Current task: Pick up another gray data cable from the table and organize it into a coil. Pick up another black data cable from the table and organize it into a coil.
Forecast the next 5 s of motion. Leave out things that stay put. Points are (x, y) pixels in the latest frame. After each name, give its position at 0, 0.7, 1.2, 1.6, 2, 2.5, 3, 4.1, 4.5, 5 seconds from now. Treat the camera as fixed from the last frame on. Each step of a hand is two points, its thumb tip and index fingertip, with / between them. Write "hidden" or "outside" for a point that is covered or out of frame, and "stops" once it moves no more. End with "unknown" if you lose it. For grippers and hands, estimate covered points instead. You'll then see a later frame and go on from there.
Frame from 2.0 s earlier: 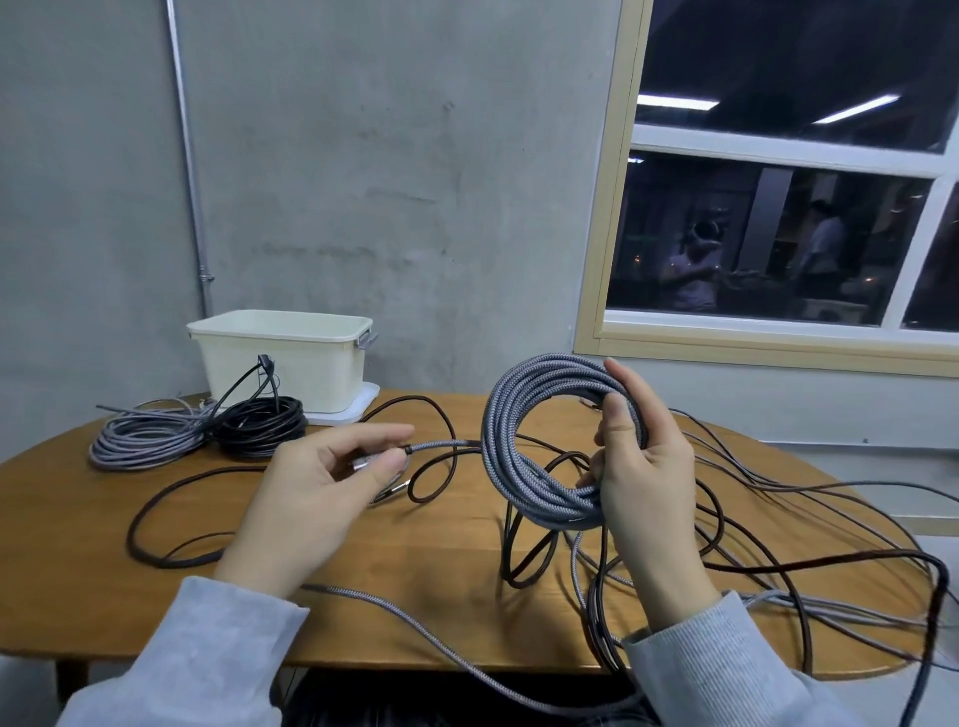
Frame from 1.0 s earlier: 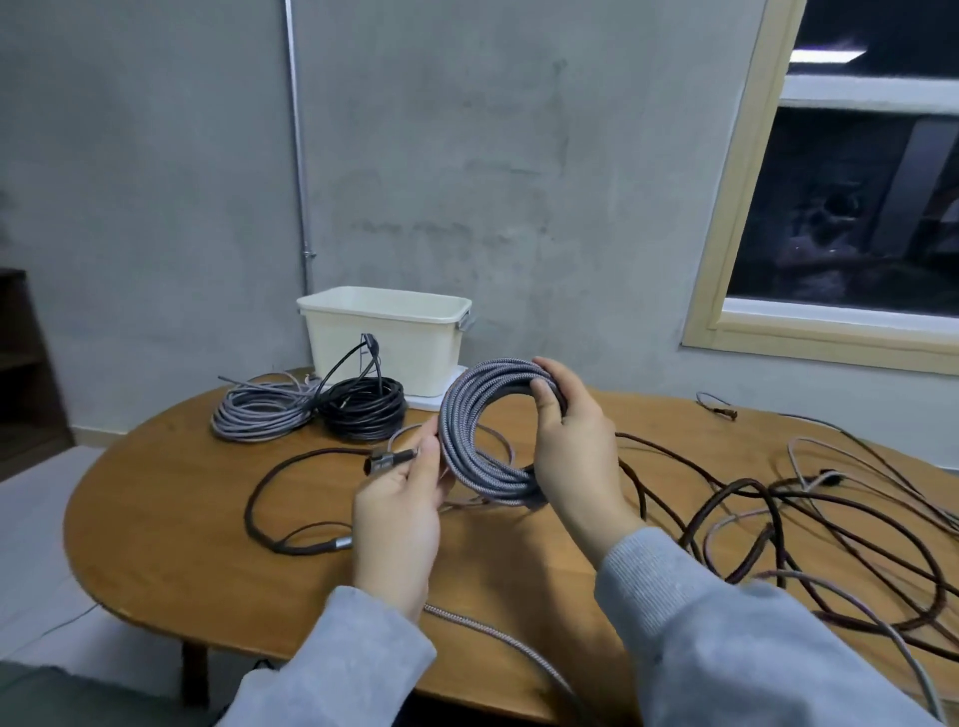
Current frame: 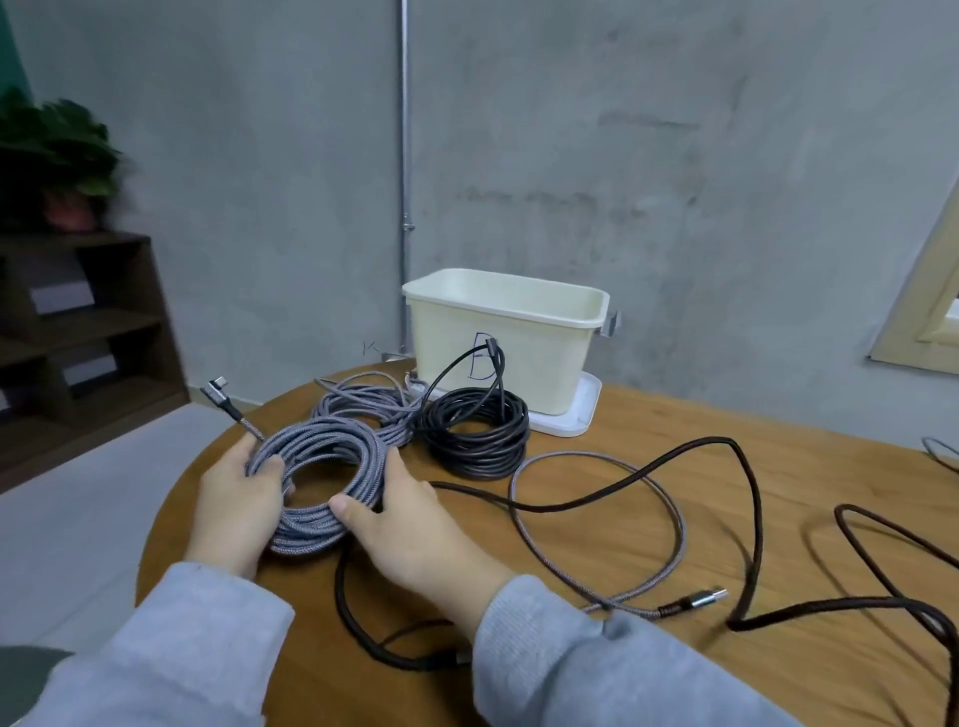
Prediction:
coiled gray braided cable: (318, 483) (316, 498) (311, 487) (309, 509) stops
black USB data cable: (749, 585) (749, 585) (749, 585) (749, 585) (749, 585) (775, 547) (785, 542) outside outside outside
left hand: (273, 458)/(272, 432) (364, 482)/(320, 446) (380, 490)/(344, 462) (489, 541)/(460, 498) (673, 661)/(614, 572) (490, 619)/(525, 547) (526, 595)/(556, 562) outside outside unknown
right hand: (328, 489)/(370, 439) (338, 564)/(385, 465) (378, 563)/(417, 469) (486, 595)/(507, 492) (623, 637)/(623, 518) outside/(818, 622) outside outside outside outside

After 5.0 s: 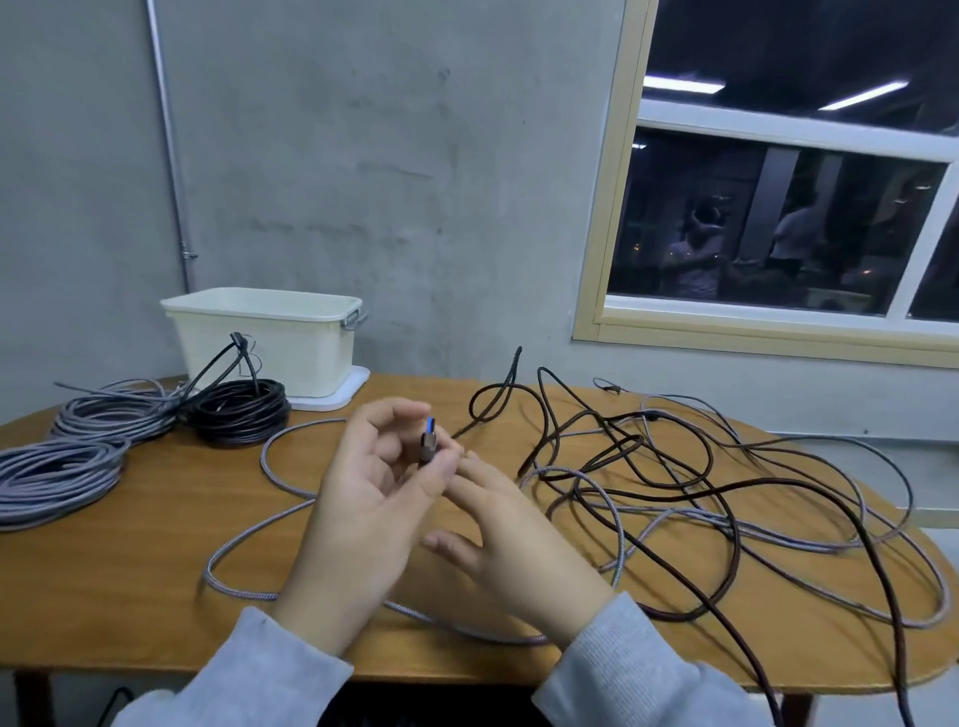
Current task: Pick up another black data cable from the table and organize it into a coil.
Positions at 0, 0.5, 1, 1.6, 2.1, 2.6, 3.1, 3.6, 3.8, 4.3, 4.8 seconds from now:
black USB data cable: (577, 457) (521, 462) (503, 467) (463, 457) (463, 441) (466, 470) (486, 537) (471, 544) (468, 546) (490, 524) (488, 509)
left hand: (457, 468)/(433, 411) (321, 380)/(293, 363) (411, 469)/(427, 453) (278, 426)/(293, 421) (417, 469)/(436, 464) (500, 513)/(501, 526) (494, 497)/(457, 396) (404, 446)/(420, 448) (391, 442)/(409, 445) (476, 512)/(461, 448) (459, 479)/(475, 452)
right hand: (414, 531)/(406, 467) (472, 501)/(467, 505) (536, 460)/(524, 455) (505, 500)/(502, 521) (530, 481)/(495, 441) (506, 473)/(485, 470) (487, 488)/(453, 458) (455, 522)/(455, 460) (461, 524)/(476, 495) (509, 479)/(490, 492) (496, 477)/(470, 450)

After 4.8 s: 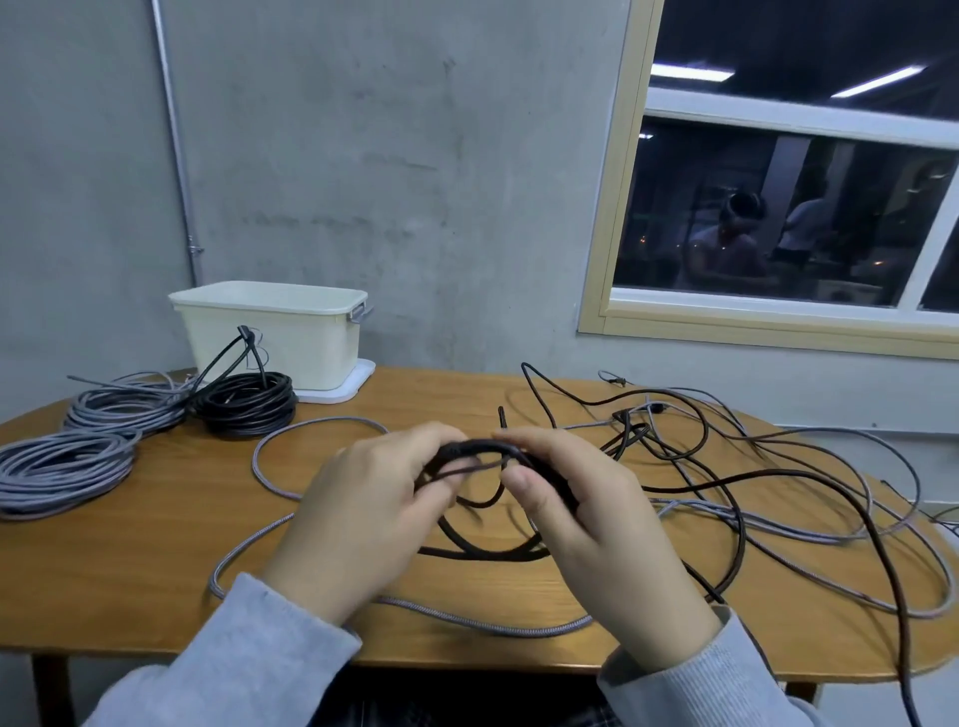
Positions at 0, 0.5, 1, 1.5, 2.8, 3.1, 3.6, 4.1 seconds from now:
black USB data cable: (494, 499) (472, 297) (490, 244) (505, 460) (526, 524) (549, 498) (542, 499) (529, 504)
left hand: (466, 468)/(482, 442) (431, 258)/(464, 244) (424, 240)/(484, 163) (490, 399)/(546, 382) (490, 469)/(507, 448) (493, 433)/(533, 468) (517, 448)/(516, 425) (487, 477)/(479, 473)
right hand: (503, 466)/(477, 439) (499, 361)/(474, 373) (676, 125)/(673, 117) (556, 353)/(544, 345) (560, 437)/(535, 455) (582, 424)/(574, 423) (580, 427)/(561, 435) (562, 437)/(545, 448)

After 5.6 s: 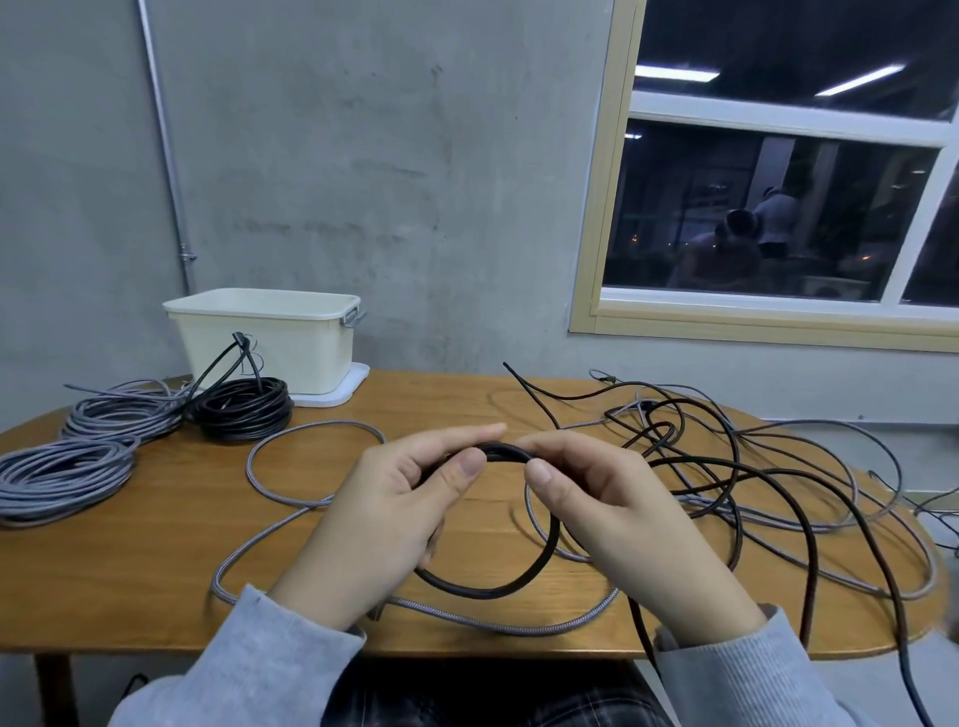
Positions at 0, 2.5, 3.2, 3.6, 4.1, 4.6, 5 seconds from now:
black USB data cable: (487, 519) (440, 490) (469, 516) (479, 523) (486, 513) (499, 515) (508, 517)
left hand: (481, 453)/(513, 419) (447, 437)/(465, 395) (436, 425)/(497, 426) (495, 455)/(515, 406) (501, 426)/(521, 419) (510, 449)/(525, 413) (525, 459)/(513, 388)
right hand: (514, 456)/(492, 453) (470, 521)/(470, 546) (514, 441)/(484, 418) (480, 447)/(458, 387) (509, 463)/(470, 426) (509, 452)/(481, 416) (521, 448)/(494, 419)

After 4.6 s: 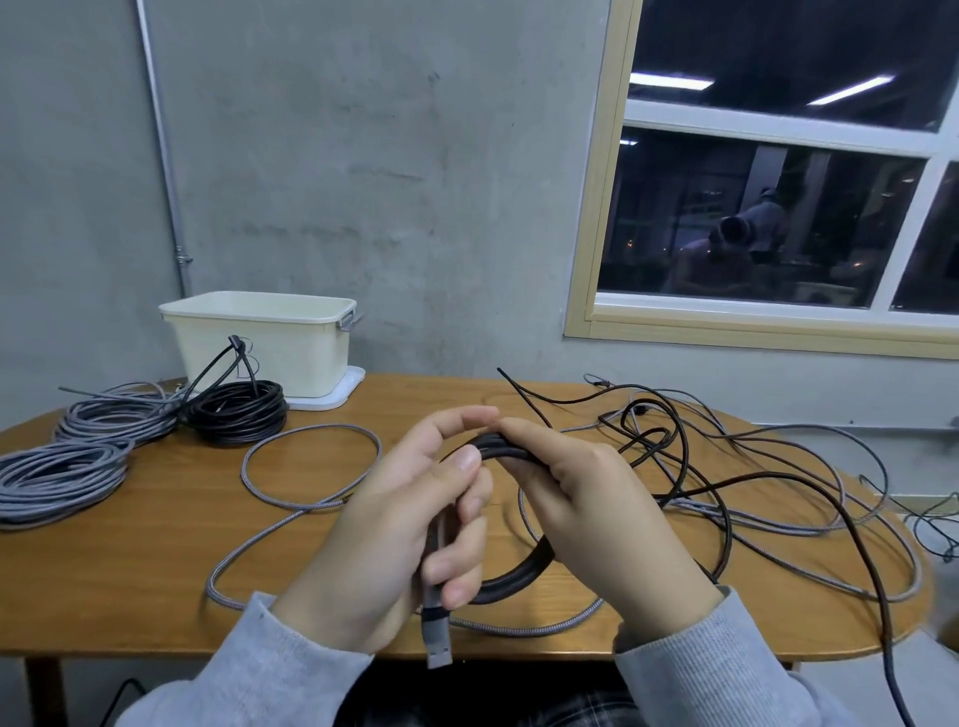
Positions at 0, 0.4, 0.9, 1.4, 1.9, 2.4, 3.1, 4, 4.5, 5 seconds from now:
black USB data cable: (491, 519) (500, 520) (414, 456) (374, 392) (424, 411) (451, 435) (486, 507) (488, 502) (498, 496) (489, 501)
left hand: (502, 454)/(517, 419) (517, 464)/(505, 394) (373, 392)/(404, 352) (293, 315)/(330, 264) (373, 358)/(398, 312) (433, 395)/(455, 353) (477, 418)/(522, 370) (431, 390)/(515, 362) (465, 429)/(511, 370) (478, 438)/(485, 358)
right hand: (502, 457)/(474, 421) (513, 453)/(487, 424) (556, 431)/(529, 427) (622, 341)/(591, 341) (584, 415)/(570, 393) (434, 526)/(450, 545) (483, 415)/(476, 398) (491, 409)/(472, 380) (521, 395)/(502, 411) (516, 405)/(493, 445)

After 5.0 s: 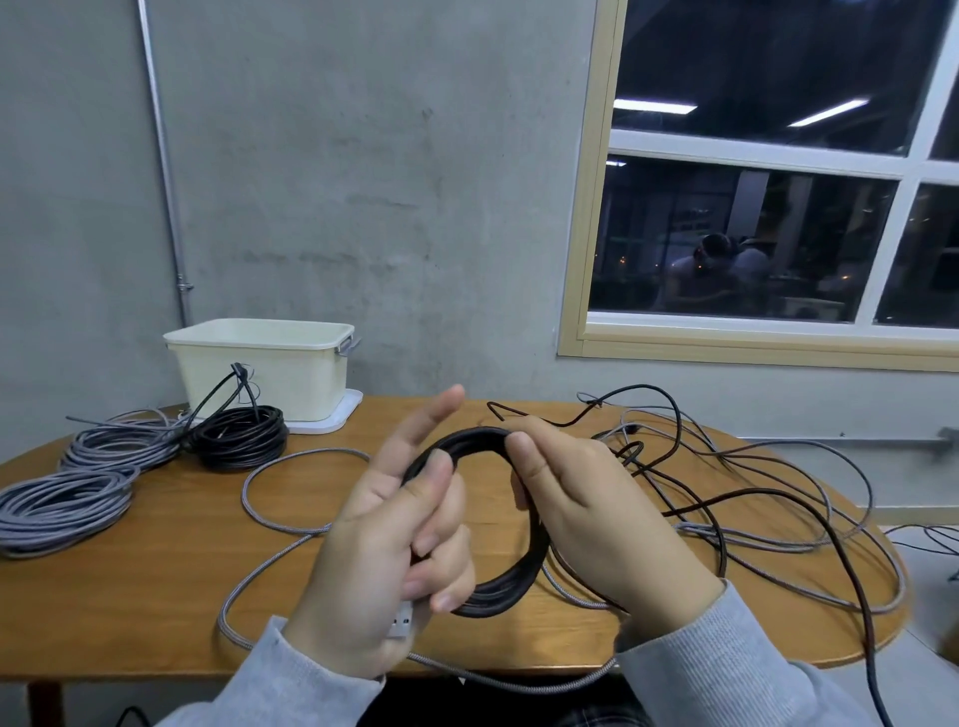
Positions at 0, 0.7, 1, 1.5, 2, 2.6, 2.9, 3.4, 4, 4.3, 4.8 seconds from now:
black USB data cable: (479, 522) (416, 446) (401, 440) (404, 445) (415, 440) (535, 448) (546, 412) (513, 384) (483, 449) (464, 427) (461, 372)
left hand: (468, 466)/(475, 391) (344, 394)/(374, 368) (328, 394)/(351, 372) (384, 394)/(402, 397) (396, 370)/(410, 383) (526, 395)/(544, 384) (540, 356)/(552, 345) (500, 337)/(516, 329) (477, 411)/(494, 406) (456, 391)/(467, 386) (451, 327)/(459, 316)
right hand: (503, 433)/(484, 469) (588, 379)/(617, 404) (534, 448)/(563, 465) (498, 586)/(455, 564) (605, 452)/(581, 431) (750, 403)/(737, 390) (785, 283)/(771, 267) (696, 278)/(668, 257) (523, 548)/(543, 484) (506, 479)/(519, 461) (507, 351)/(516, 320)

